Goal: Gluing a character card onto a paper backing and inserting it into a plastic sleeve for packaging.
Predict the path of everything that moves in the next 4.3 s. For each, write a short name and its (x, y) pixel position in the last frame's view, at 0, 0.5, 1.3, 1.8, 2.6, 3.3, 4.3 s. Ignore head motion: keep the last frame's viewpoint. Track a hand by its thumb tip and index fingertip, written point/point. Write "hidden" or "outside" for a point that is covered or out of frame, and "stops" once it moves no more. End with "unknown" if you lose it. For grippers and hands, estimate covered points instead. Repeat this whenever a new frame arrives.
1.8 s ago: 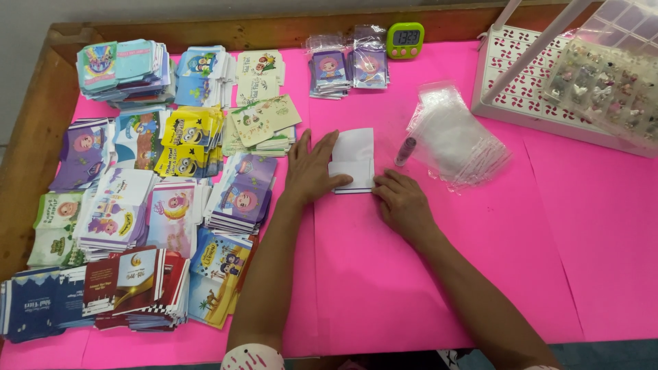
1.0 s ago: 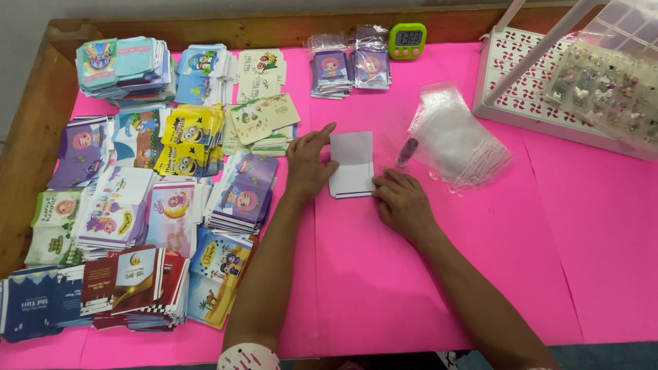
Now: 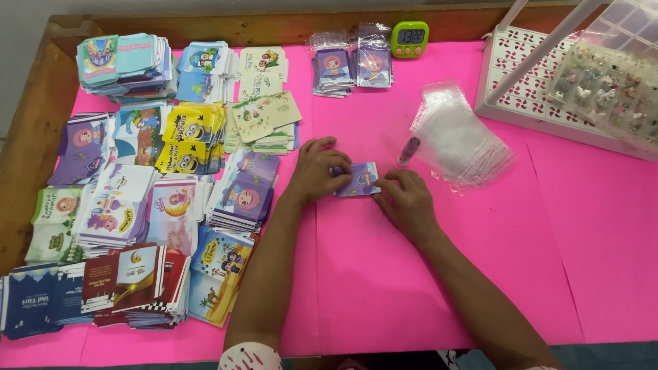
purple character card packet: (357, 180) (356, 180) (362, 181) (362, 181) (353, 180) (361, 182) (363, 157)
left hand: (349, 179)/(349, 173) (347, 172)/(350, 169) (353, 179)/(376, 167) (346, 175)/(369, 165) (335, 167)/(330, 165) (350, 166)/(357, 155) (351, 169)/(355, 137)
right hand: (374, 191)/(378, 185) (372, 196)/(373, 194) (370, 198)/(375, 194) (372, 198)/(375, 193) (371, 197)/(375, 192) (368, 196)/(369, 191) (433, 161)/(433, 162)

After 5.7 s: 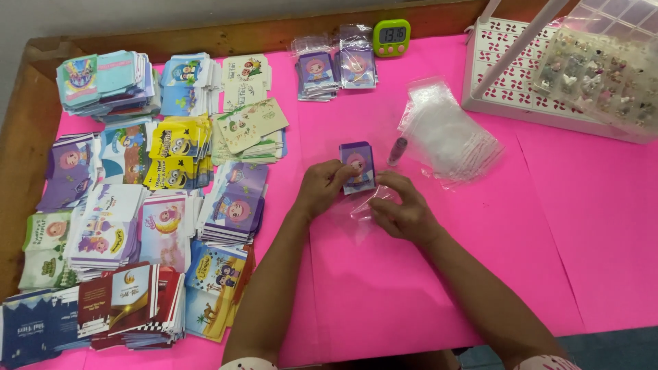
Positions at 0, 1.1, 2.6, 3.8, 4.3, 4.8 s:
clear plastic sleeve: (368, 209) (360, 211) (377, 212) (380, 213) stops
left hand: (352, 169)/(353, 179) (356, 178)/(354, 175) (364, 186)/(365, 166) (362, 186)/(364, 170) (359, 184)/(358, 142) (363, 180)/(357, 144)
right hand: (371, 210)/(369, 202) (377, 193)/(377, 181) (376, 186)/(375, 185) (379, 186)/(377, 182) (384, 188)/(385, 167) (383, 186)/(386, 168)

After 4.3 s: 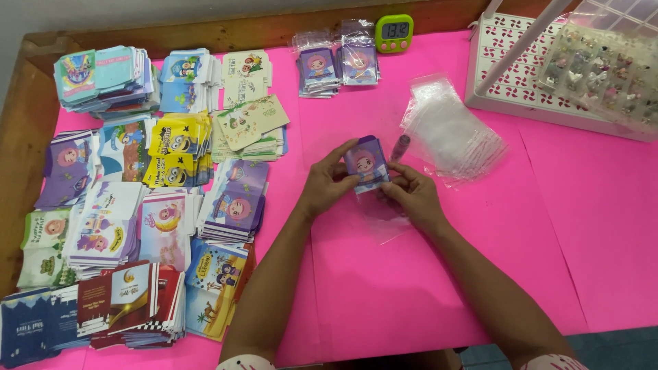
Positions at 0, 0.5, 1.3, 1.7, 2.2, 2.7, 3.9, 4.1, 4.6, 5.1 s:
purple character card packet: (366, 164) (367, 167) (374, 182) (374, 187) (376, 193) (377, 191) (371, 188) (371, 187) (361, 191) (360, 196)
clear plastic sleeve: (382, 212) (384, 208) (380, 203) (379, 204) (380, 204) (379, 197) (370, 187) (370, 186) (361, 189) (360, 194)
left hand: (359, 181)/(358, 140) (363, 178)/(357, 141) (366, 180)/(370, 155) (362, 181)/(368, 160) (366, 183)/(368, 169) (365, 176)/(366, 167) (359, 169)/(361, 163) (362, 171)/(364, 161) (355, 169)/(363, 162) (361, 173)/(360, 170)
right hand: (384, 186)/(385, 165) (383, 184)/(386, 166) (385, 184)/(385, 167) (385, 187)/(385, 160) (385, 186)/(386, 162) (383, 191)/(394, 150) (378, 199)/(386, 155) (378, 199)/(387, 155) (380, 192)/(375, 181) (379, 193)/(374, 178)

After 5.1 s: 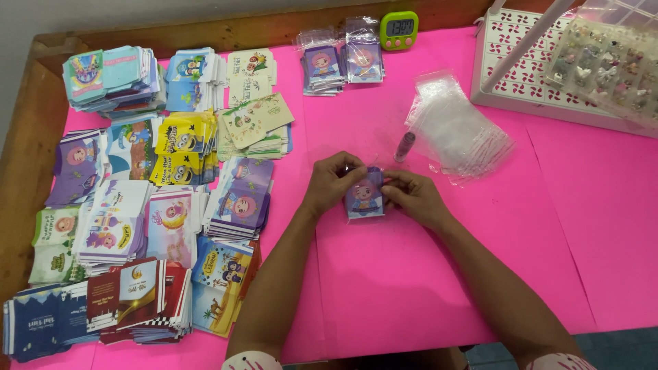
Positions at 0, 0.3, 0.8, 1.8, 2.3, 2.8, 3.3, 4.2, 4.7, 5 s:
purple character card packet: (364, 193) (365, 193) (366, 198) (372, 193) (372, 192) (370, 192) (371, 185) (334, 89) (326, 60) (329, 62)
clear plastic sleeve: (364, 191) (365, 191) (366, 194) (370, 188) (370, 187) (368, 186) (370, 176) (334, 86) (325, 53) (328, 54)
left hand: (365, 171)/(364, 167) (364, 171)/(363, 168) (368, 177)/(368, 172) (366, 171)/(368, 169) (368, 176)/(368, 167) (364, 178)/(367, 167) (363, 175)/(359, 140) (326, 100)/(315, 76) (314, 65)/(294, 39) (309, 61)/(305, 42)

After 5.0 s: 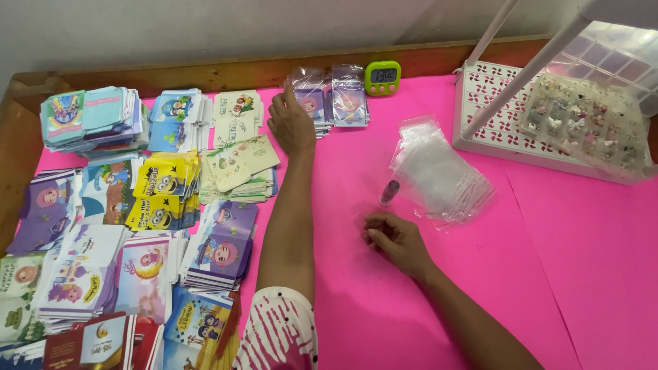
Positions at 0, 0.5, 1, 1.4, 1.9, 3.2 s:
left hand: (292, 103)/(288, 86) (290, 101)/(291, 96) (320, 115)/(322, 105) (319, 117)/(324, 110) (326, 164)/(329, 160) (262, 201)/(264, 190)
right hand: (370, 231)/(364, 219) (369, 231)/(363, 221) (369, 229)/(363, 219) (369, 227)/(362, 218) (388, 211)/(397, 200) (377, 201)/(380, 193)

